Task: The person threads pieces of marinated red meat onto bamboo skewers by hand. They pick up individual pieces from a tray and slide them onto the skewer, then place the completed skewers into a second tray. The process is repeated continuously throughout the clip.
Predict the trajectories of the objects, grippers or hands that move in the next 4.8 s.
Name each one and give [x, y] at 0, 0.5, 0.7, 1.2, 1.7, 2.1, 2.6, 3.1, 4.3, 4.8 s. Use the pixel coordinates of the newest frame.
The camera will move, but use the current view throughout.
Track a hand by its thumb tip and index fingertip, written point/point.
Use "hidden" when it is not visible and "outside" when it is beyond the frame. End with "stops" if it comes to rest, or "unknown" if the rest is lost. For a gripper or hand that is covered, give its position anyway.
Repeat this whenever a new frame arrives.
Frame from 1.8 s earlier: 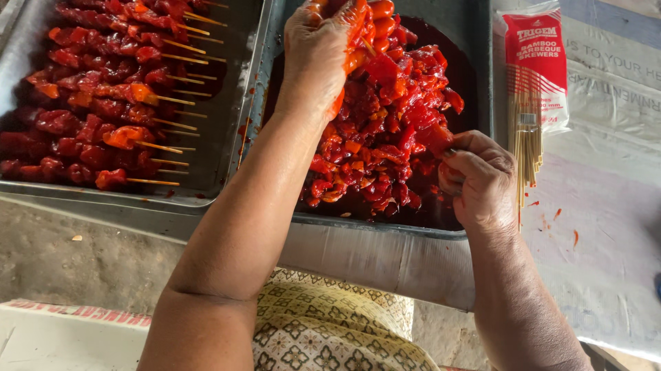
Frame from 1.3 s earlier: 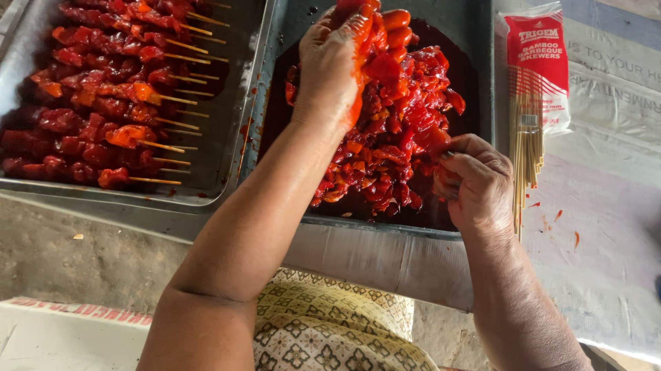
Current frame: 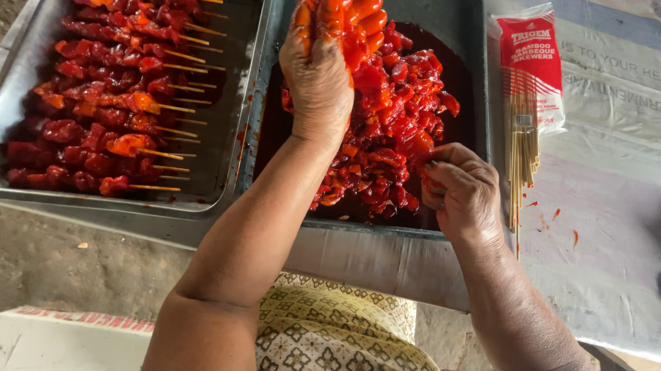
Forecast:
bamboo skewer loaded with red meat: [390, 105] [392, 107] [394, 108] [398, 116] [394, 104] stops
left hand: [326, 24]/[349, 2] [343, 24]/[354, 2] [332, 15]/[355, 4] [348, 21]/[374, 23] outside/[362, 7] outside [330, 10]/[352, 15] [341, 12]/[357, 31] [337, 40]/[362, 30] [349, 28]/[367, 35]

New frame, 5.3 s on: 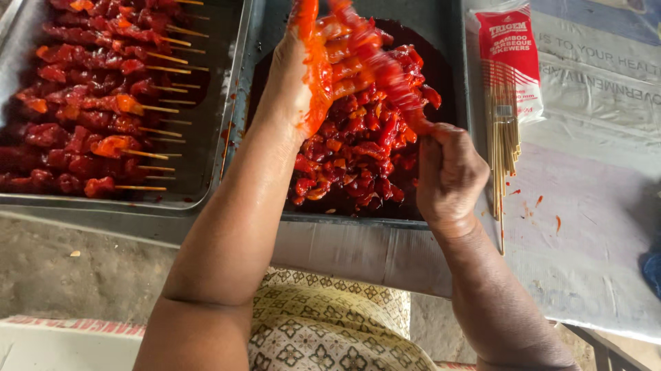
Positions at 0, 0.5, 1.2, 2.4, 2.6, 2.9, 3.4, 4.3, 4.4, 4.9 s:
bamboo skewer loaded with red meat: [384, 72] [384, 80] [432, 51] outside outside stops
thin bamboo skewer: [501, 193] [501, 193] [501, 193] [501, 193] [501, 193] [501, 193] [501, 193] [568, 253] [579, 268] [580, 243]
left hand: outside/[353, 19] [367, 42]/[372, 36] [379, 114]/[384, 91] [405, 108]/[422, 114] [426, 160]/[429, 149] [407, 152]/[412, 147] [384, 123]/[382, 90] [263, 85]/[250, 68] [272, 88]/[263, 76] [321, 78]/[327, 60]
right hand: [429, 134]/[424, 134] [430, 134]/[423, 131] [492, 126]/[492, 120] outside outside outside [542, 125]/[551, 101] [569, 246]/[558, 231] [572, 254]/[565, 239] [562, 225]/[554, 217]

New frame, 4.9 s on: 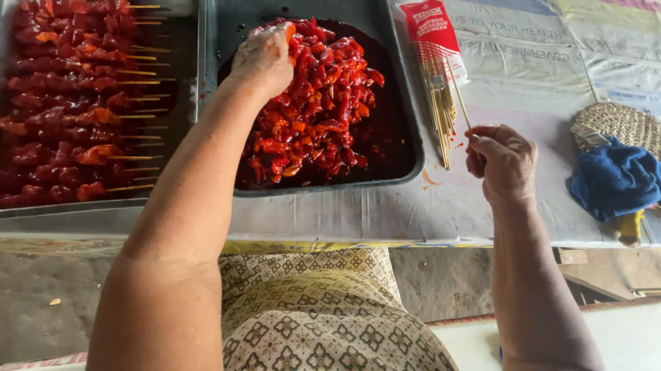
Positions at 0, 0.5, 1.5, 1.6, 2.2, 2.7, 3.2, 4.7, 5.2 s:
thin bamboo skewer: [463, 107] [398, 32] [398, 48] [396, 46] [374, 41] [322, 71] [316, 76] stops
orange-red marinated meat piece: hidden hidden hidden [297, 77] [275, 17] [273, 23] [270, 37] [275, 31] [283, 33]
left hand: [275, 55]/[278, 41] [290, 62]/[292, 50] [290, 96]/[297, 91] [296, 100]/[294, 105] [282, 20]/[289, 18] [259, 0]/[273, 6] [256, 12]/[266, 11] [272, 13]/[280, 11] [275, 13]/[293, 12]
right hand: [476, 136]/[470, 132] [407, 62]/[401, 56] [409, 76]/[407, 72] [406, 77]/[405, 72] [390, 83]/[387, 82] [369, 108]/[361, 104] [365, 111]/[357, 107] [359, 110]/[353, 109] [359, 109]/[352, 108]

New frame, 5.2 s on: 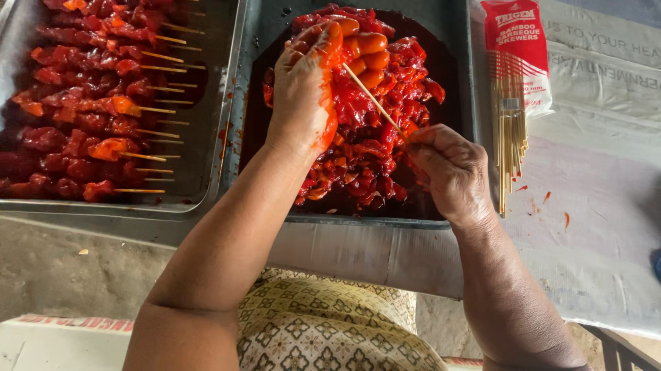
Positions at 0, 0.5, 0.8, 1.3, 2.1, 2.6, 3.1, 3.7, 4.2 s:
thin bamboo skewer: [372, 99] [382, 100] [375, 97] [370, 93] [374, 104] [383, 96] [372, 105] [385, 108] [434, 80]
orange-red marinated meat piece: [336, 52] [352, 56] [341, 46] [332, 39] [344, 50] [357, 49] [350, 57] [376, 72] [428, 50]
left hand: [328, 27]/[352, 24] [349, 35]/[377, 32] [332, 20]/[359, 27] [319, 4]/[349, 15] [341, 32]/[374, 39] [345, 45]/[369, 50] [334, 50]/[363, 50] [371, 57]/[388, 72] [417, 112]/[420, 108]
right hand: [417, 148]/[409, 146] [418, 148]/[410, 143] [415, 146]/[408, 144] [410, 144]/[404, 144] [407, 150]/[399, 145] [418, 144]/[412, 142] [402, 152]/[396, 149] [410, 148]/[406, 147] [454, 122]/[448, 120]

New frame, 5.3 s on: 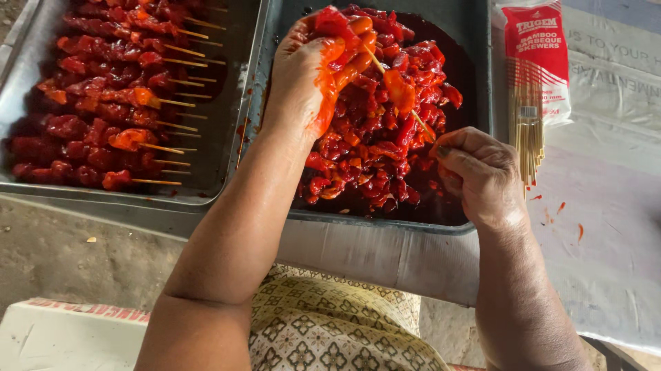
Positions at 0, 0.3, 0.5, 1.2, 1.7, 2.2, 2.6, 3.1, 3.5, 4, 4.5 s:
thin bamboo skewer: [402, 95] [402, 94] [402, 94] [398, 95] [396, 92] [400, 88] [393, 94] [385, 103] [396, 107] [434, 83] [406, 86]
orange-red marinated meat piece: [399, 91] [401, 91] [400, 90] [396, 91] [394, 87] [398, 85] [390, 89] [378, 91] [391, 92] [432, 77] [409, 91]
red marinated meat piece: [334, 25] [350, 25] [355, 31] [359, 42] [361, 34] [371, 45] [371, 55] [368, 54] [392, 64] [424, 48] [394, 64]
left hand: [337, 30]/[340, 12] [337, 20]/[346, 10] [341, 18]/[346, 10] [358, 29]/[366, 18] [365, 32]/[373, 29] [350, 13]/[371, 28] [358, 30]/[373, 23] [357, 31]/[376, 35] [380, 46]/[402, 51] [390, 60]/[392, 43] [358, 32]/[357, 16]
right hand: [446, 151]/[438, 148] [446, 152]/[437, 148] [446, 150]/[438, 148] [443, 151]/[435, 150] [435, 149]/[428, 147] [439, 149]/[431, 147] [436, 153]/[428, 149] [418, 160]/[410, 156] [420, 159]/[413, 153] [453, 144]/[450, 137] [443, 153]/[436, 144]

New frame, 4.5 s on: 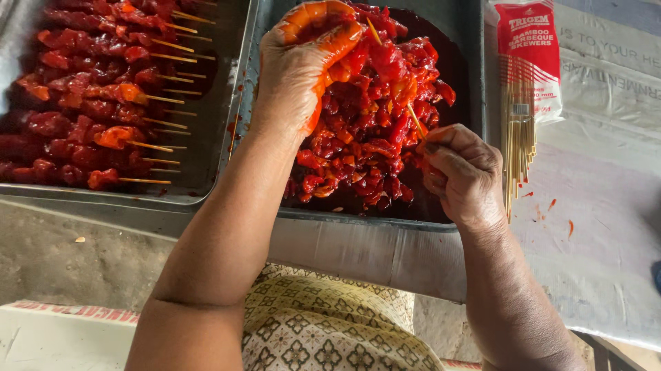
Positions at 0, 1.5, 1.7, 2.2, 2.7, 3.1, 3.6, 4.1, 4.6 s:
left hand: [349, 27]/[348, 11] [372, 51]/[378, 44] [388, 82]/[390, 45] [362, 40]/[365, 26] [356, 25]/[368, 22] [355, 30]/[371, 21] [361, 35]/[367, 23] [371, 55]/[370, 34] [354, 40]/[352, 26]

